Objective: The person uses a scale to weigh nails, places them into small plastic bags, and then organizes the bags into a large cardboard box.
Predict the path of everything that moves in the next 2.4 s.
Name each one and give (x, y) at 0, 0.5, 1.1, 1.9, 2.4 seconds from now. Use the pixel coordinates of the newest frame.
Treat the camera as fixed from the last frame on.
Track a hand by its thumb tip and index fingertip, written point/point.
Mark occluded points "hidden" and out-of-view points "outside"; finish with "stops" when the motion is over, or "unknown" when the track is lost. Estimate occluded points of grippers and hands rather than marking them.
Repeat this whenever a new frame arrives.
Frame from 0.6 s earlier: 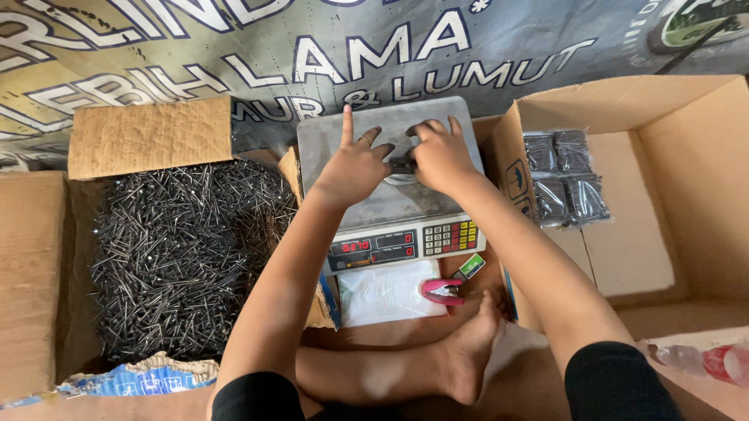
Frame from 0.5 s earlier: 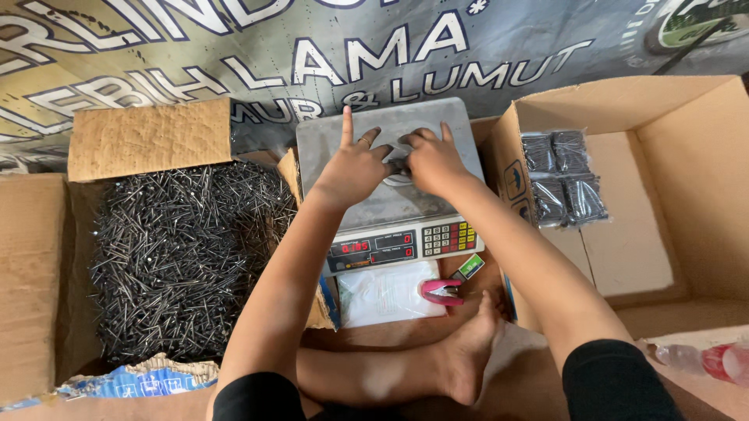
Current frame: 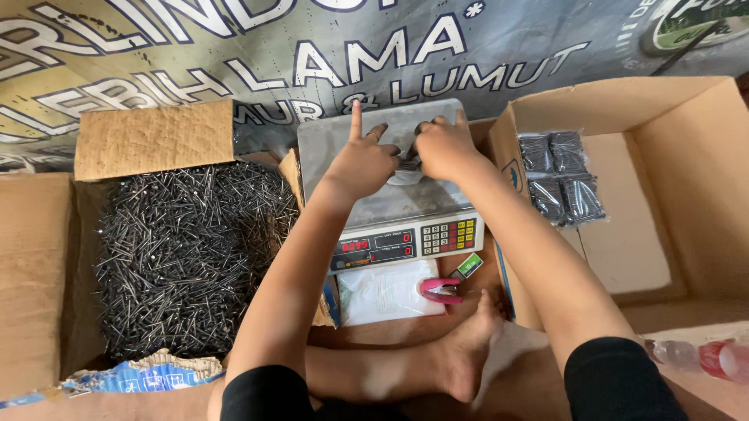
left hand: (386, 169)/(393, 164) (382, 163)/(390, 161) (378, 195)/(383, 174) (278, 293)/(243, 254) (246, 273)/(204, 246)
right hand: (426, 162)/(427, 158) (414, 162)/(409, 158) (457, 168)/(449, 147) (511, 219)/(522, 197) (316, 275)/(306, 257)

